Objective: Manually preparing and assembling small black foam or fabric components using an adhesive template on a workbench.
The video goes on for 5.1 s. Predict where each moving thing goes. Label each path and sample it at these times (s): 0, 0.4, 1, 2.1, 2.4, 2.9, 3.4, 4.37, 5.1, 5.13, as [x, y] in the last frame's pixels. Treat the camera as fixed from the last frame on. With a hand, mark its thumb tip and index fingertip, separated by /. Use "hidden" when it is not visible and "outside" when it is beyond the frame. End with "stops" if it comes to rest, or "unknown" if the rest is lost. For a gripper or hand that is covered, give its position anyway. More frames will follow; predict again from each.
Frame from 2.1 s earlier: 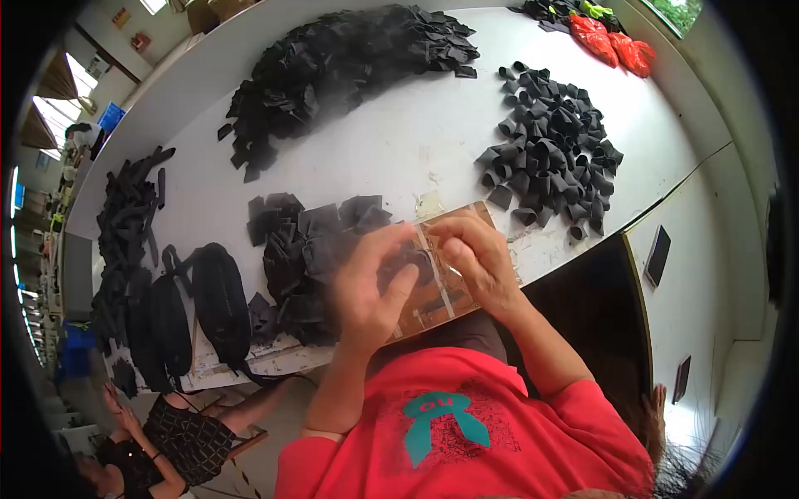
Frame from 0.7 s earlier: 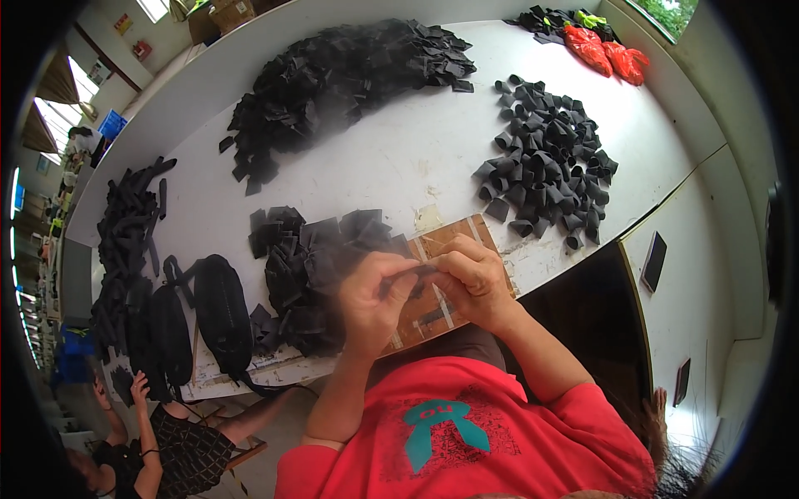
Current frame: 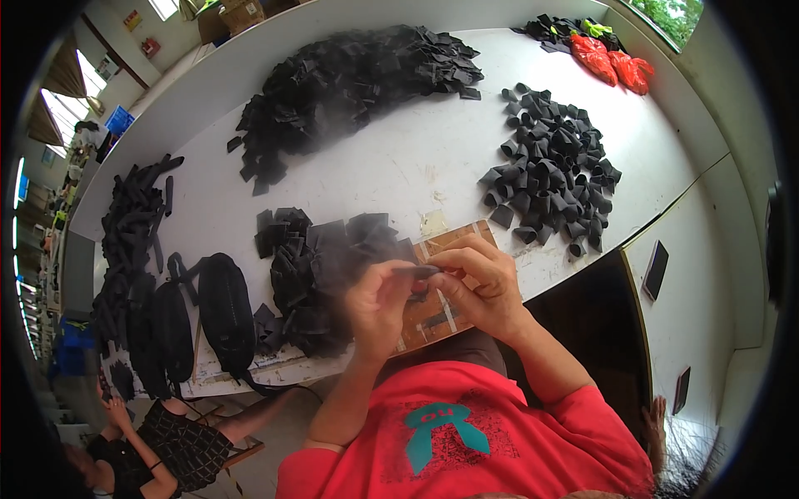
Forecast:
small black fabric piece: [423, 273] [429, 276] [430, 271] [424, 268] [426, 268] [419, 269] [419, 296] hidden hidden hidden
small black fabric piece: hidden hidden hidden hidden hidden hidden hidden [419, 288] [443, 323] [447, 320]
left hand: [409, 277]/[411, 267] [414, 270]/[417, 263] [414, 265]/[420, 258] [412, 275]/[410, 255] [409, 272]/[410, 260] [410, 276]/[415, 280] [404, 309]/[400, 294] [417, 303]/[411, 282] [434, 333]/[427, 307] [434, 332]/[428, 308]
right hand: [432, 285]/[438, 265] [429, 285]/[436, 270] [427, 284]/[436, 267] [433, 283]/[433, 263] [436, 273]/[435, 265] [433, 276]/[432, 257] [429, 296]/[431, 308] [456, 338]/[457, 334] [450, 311]/[447, 315] [453, 308]/[451, 312]

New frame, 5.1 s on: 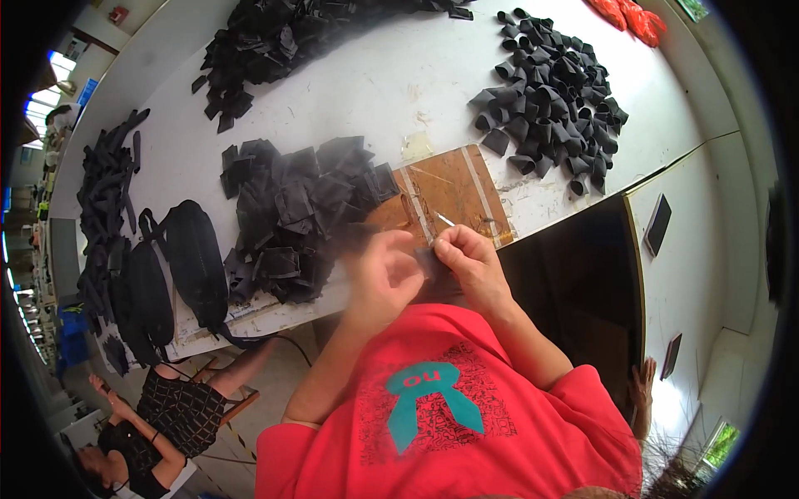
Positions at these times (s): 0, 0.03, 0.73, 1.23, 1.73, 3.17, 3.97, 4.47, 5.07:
small black fabric piece: [428, 262] [432, 259] [442, 267] [442, 265] [429, 258] [406, 203] [386, 209] stops
left hand: [418, 274]/[409, 243] [417, 273]/[411, 244] [420, 257]/[422, 259] [419, 265]/[421, 259] [427, 259]/[425, 254] [384, 206]/[377, 179] [407, 208]/[407, 186] [404, 203]/[399, 186] [366, 204]/[365, 188]
right hand: [435, 248]/[432, 253] [440, 245]/[437, 250] [445, 242]/[430, 233] [443, 247]/[437, 233] [437, 258]/[443, 240] [413, 185]/[413, 206] [415, 210]/[421, 199] [411, 214]/[415, 199] [402, 218]/[413, 204]

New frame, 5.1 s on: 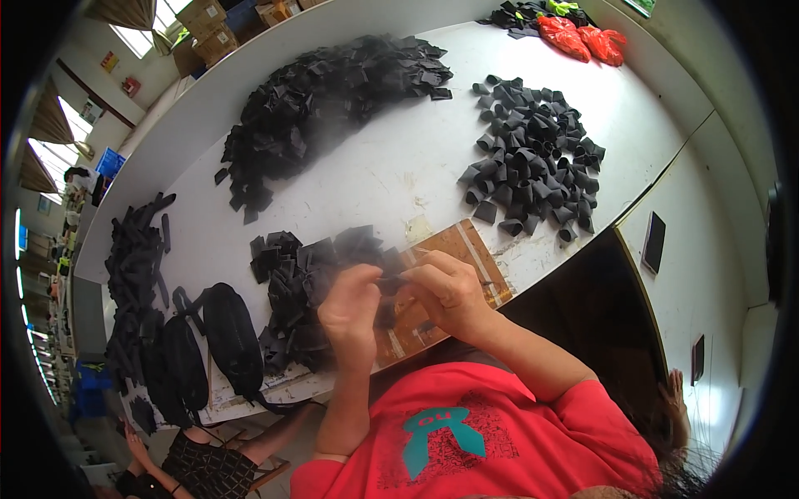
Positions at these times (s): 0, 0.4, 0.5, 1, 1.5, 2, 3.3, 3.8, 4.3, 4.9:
small black fabric piece: [390, 286] [394, 286] [396, 286] [398, 295] [395, 297] [400, 294] [418, 327] [500, 202] hidden hidden
small black fabric piece: [390, 264] [390, 264] [390, 264] [390, 264] [390, 264] [390, 264] [390, 264] [390, 264] [398, 259] [436, 316]
left hand: [375, 285]/[373, 272] [388, 287]/[393, 273] [390, 287]/[394, 274] [392, 285]/[395, 274] [391, 283]/[390, 277] [389, 289]/[389, 294] [421, 326]/[420, 324] [423, 355]/[421, 346] [402, 356]/[401, 351] [422, 321]/[431, 308]
right hand: [405, 292]/[412, 281] [405, 293]/[407, 279] [405, 293]/[406, 278] [405, 291]/[406, 277] [399, 292]/[403, 280] [414, 297]/[419, 292] [453, 323]/[457, 290] [500, 219]/[506, 213] [398, 254]/[403, 241] [449, 310]/[445, 292]

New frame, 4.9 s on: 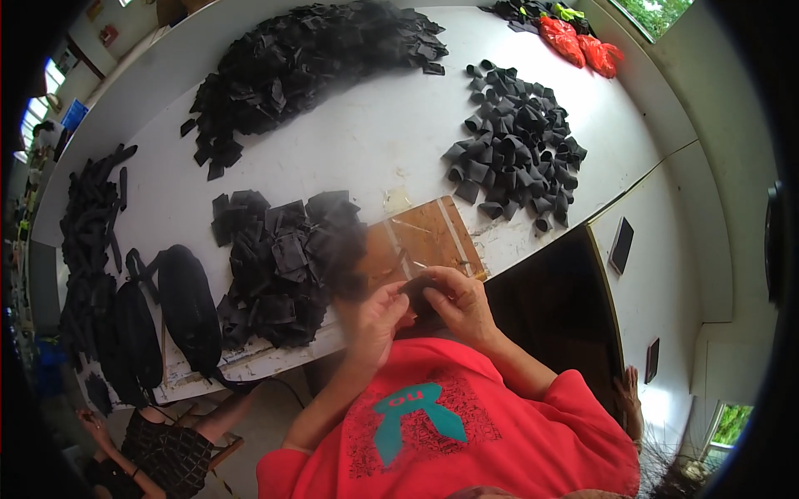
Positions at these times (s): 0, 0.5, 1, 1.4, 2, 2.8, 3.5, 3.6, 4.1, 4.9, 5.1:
small black fabric piece: [418, 293] [414, 285] [413, 295] [410, 291] [405, 309] [400, 305] [401, 260] [404, 260] [384, 256] [394, 257] [394, 266]
left hand: [400, 298]/[408, 284] [398, 291]/[399, 289] [396, 296]/[395, 295] [404, 299]/[403, 300] [400, 304]/[398, 303] [383, 296]/[383, 286] [381, 248]/[370, 221] [393, 254]/[389, 231] [339, 255]/[342, 247] [394, 256]/[396, 246] [393, 261]/[392, 250]
right hand: [430, 288]/[426, 269] [426, 298]/[426, 294] [414, 304]/[419, 286] [417, 302]/[416, 295] [409, 312]/[411, 302] [411, 292]/[415, 307] [411, 234]/[415, 235] [412, 251]/[419, 233] [393, 270]/[402, 247] [398, 268]/[398, 252] [398, 268]/[397, 252]

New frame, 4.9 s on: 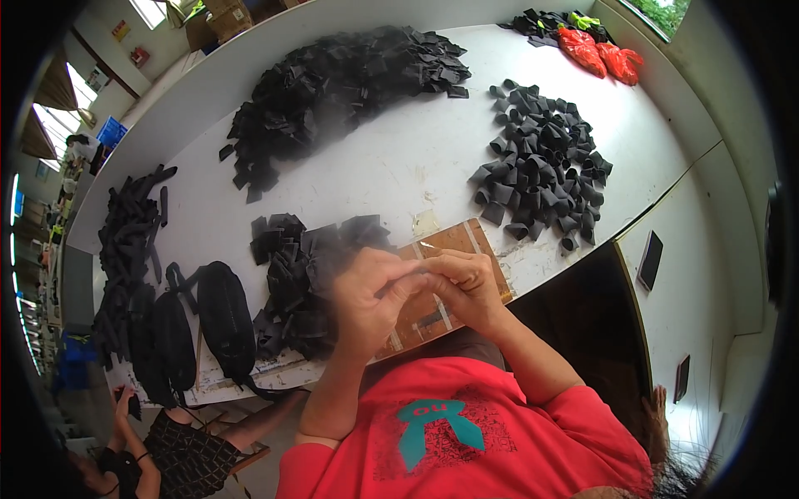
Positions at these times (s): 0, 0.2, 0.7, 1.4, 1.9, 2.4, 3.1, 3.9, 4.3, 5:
small black fabric piece: [409, 277] [410, 285] [414, 278] [365, 205] hidden hidden hidden hidden hidden hidden
small black fabric piece: hidden hidden hidden hidden [397, 295] [415, 300] [426, 306] [433, 317] [439, 324] [443, 322]
left hand: [415, 276]/[416, 266] [413, 281]/[413, 270] [404, 273]/[406, 263] [355, 212]/[350, 208] [386, 299]/[379, 284] [404, 299]/[406, 297] [419, 316]/[411, 302] [410, 316]/[415, 305] [421, 335]/[428, 327] [420, 327]/[426, 320]
right hand: [419, 287]/[419, 272] [419, 287]/[418, 273] [424, 283]/[428, 274] [492, 238]/[498, 235] [405, 317]/[410, 305] [427, 319]/[431, 311] [437, 307]/[441, 308] [444, 313]/[434, 320] [447, 319]/[440, 327] [443, 310]/[436, 318]

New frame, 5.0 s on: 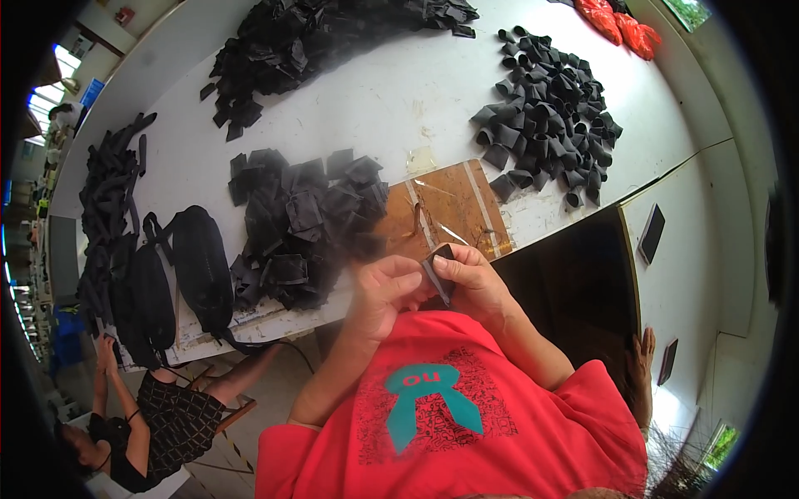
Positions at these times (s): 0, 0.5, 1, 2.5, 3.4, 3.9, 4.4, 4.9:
small black fabric piece: [439, 272] [422, 255] [418, 257] [400, 222] [408, 260] [429, 270] [421, 256] [410, 226]
left hand: [413, 277]/[420, 269] [416, 270]/[416, 266] [407, 258]/[403, 244] [370, 221]/[368, 214] [392, 255]/[391, 256] [413, 267]/[413, 261] [410, 255]/[404, 246] [380, 219]/[389, 202]
right hand: [441, 259]/[432, 267] [428, 265]/[440, 251] [428, 249]/[425, 249] [428, 219]/[428, 213] [414, 259]/[412, 253] [427, 248]/[420, 239] [430, 253]/[430, 246] [418, 184]/[422, 216]

